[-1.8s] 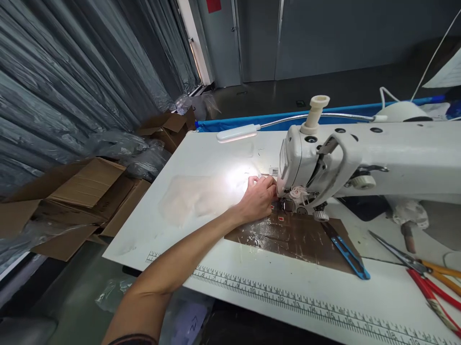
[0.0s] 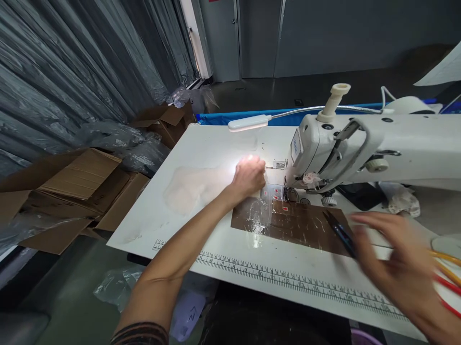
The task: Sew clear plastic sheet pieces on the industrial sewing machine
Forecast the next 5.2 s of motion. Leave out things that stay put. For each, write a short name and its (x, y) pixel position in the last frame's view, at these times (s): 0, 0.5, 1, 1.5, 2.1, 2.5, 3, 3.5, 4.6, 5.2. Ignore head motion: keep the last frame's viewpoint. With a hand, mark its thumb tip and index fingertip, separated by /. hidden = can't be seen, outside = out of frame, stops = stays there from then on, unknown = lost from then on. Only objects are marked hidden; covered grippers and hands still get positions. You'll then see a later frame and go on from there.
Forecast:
clear plastic sheet piece: (258, 196) (265, 218) (271, 198) (272, 195) (271, 192) (272, 191) (270, 187) (268, 180) (269, 226) (273, 214)
left hand: (261, 176)/(262, 181) (275, 209)/(278, 202) (279, 197)/(279, 196) (279, 197)/(282, 191) (281, 194)/(285, 190) (274, 199)/(279, 205) (272, 196)/(280, 200) (273, 174)/(269, 174) (299, 286)/(300, 269) (267, 201)/(266, 201)
right hand: (334, 235)/(326, 221) (282, 236)/(271, 224) (292, 216)/(284, 202) (292, 220)/(284, 205) (291, 218)/(284, 202) (293, 220)/(286, 204) (293, 222)/(285, 205) (304, 218)/(293, 210) (303, 216)/(294, 212) (301, 217)/(290, 207)

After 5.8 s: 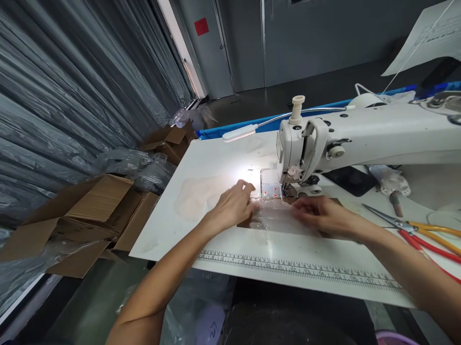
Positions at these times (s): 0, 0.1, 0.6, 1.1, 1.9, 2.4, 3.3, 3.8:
clear plastic sheet piece: (277, 217) (278, 216) (282, 218) (284, 236) (267, 232) (257, 198) (253, 182) (255, 189)
left hand: (259, 204)/(256, 198) (257, 199)/(258, 189) (274, 223)/(271, 221) (279, 287)/(275, 266) (264, 209)/(264, 212) (246, 174)/(248, 176) (256, 141)/(254, 139) (243, 168)/(241, 167)
right hand: (293, 217)/(293, 222) (294, 209)/(292, 212) (300, 218)/(296, 211) (305, 205)/(307, 216) (269, 252)/(263, 236) (283, 212)/(281, 218) (285, 214)/(282, 218) (285, 215)/(281, 219)

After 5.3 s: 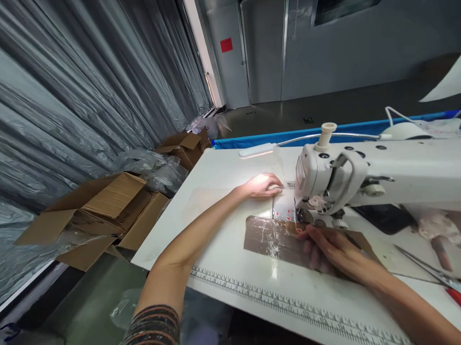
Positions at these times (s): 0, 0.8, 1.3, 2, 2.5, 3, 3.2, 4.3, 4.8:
clear plastic sheet piece: (279, 218) (297, 239) (277, 238) (276, 239) (283, 241) (281, 238) stops
left hand: (280, 189)/(282, 188) (284, 246)/(289, 235) (280, 233)/(277, 224) (268, 256)/(276, 250) (288, 265)/(290, 268) (286, 263)/(287, 264) (291, 263)/(297, 260) (290, 267)/(289, 266) (290, 267)/(289, 265)
right hand: (308, 228)/(300, 244) (319, 235)/(320, 235) (291, 224)/(284, 219) (295, 244)/(282, 234) (312, 232)/(298, 224) (306, 246)/(288, 232) (308, 246)/(290, 232) (309, 247)/(291, 233) (323, 240)/(302, 229)

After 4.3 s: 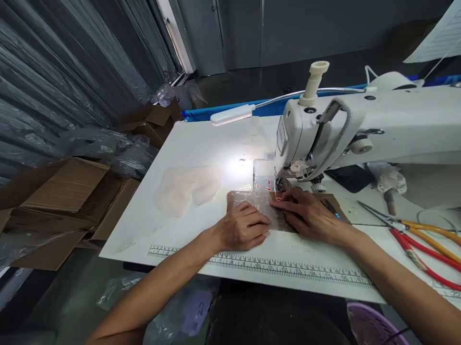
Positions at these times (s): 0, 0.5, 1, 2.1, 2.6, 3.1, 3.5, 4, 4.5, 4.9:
clear plastic sheet piece: (261, 209) (259, 208) (257, 206) (264, 195) (263, 195) (264, 196) (263, 195) (261, 194) (258, 191) (257, 190)
left hand: (269, 234)/(268, 233) (269, 234)/(268, 232) (270, 236)/(270, 232) (276, 198)/(275, 185) (276, 198)/(276, 185) (277, 199)/(276, 187) (278, 200)/(274, 188) (271, 187)/(259, 188) (270, 188)/(276, 179) (271, 186)/(274, 172)
right hand: (287, 214)/(269, 203) (299, 205)/(280, 198) (291, 221)/(271, 217) (293, 211)/(275, 205) (293, 211)/(276, 207) (293, 211)/(276, 206) (291, 213)/(277, 207) (286, 218)/(271, 215) stops

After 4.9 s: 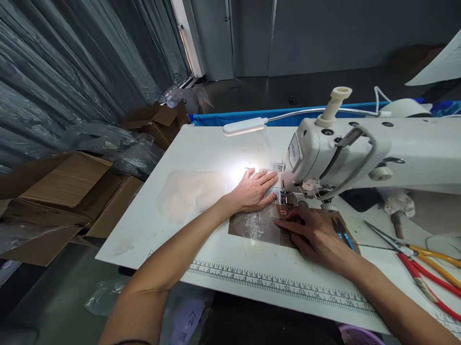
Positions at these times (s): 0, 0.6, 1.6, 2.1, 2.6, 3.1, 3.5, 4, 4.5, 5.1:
clear plastic sheet piece: (262, 201) (263, 201) (267, 212) (268, 210) (269, 210) (269, 207) (270, 202) stops
left hand: (276, 198)/(279, 184) (276, 196)/(278, 179) (269, 249)/(270, 244) (268, 242)/(266, 245) (271, 245)/(270, 245) (274, 219)/(275, 210) (279, 210)/(280, 199) (279, 214)/(281, 199) stops
right hand: (293, 233)/(275, 226) (293, 232)/(276, 224) (294, 231)/(277, 222) (294, 222)/(278, 210) (300, 221)/(284, 210) (296, 231)/(277, 222) (297, 227)/(280, 218) stops

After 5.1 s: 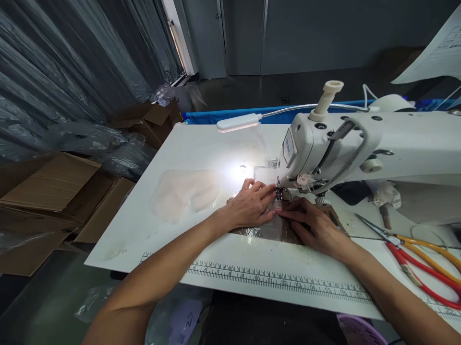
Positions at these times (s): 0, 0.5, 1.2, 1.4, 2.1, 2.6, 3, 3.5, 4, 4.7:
left hand: (277, 212)/(277, 197) (276, 221)/(278, 211) (276, 213)/(275, 198) (274, 227)/(275, 220) (273, 223)/(273, 222) (275, 220)/(275, 218) (275, 225)/(277, 219) (274, 217)/(272, 218) (275, 222)/(275, 225) (269, 232)/(273, 230)
right hand: (293, 224)/(277, 212) (292, 222)/(278, 210) (302, 213)/(288, 203) (305, 210)/(291, 205) (296, 216)/(282, 207) (283, 222)/(279, 225) (283, 225)/(278, 228) (298, 206)/(287, 199) (292, 213)/(279, 205) (290, 220)/(277, 210)

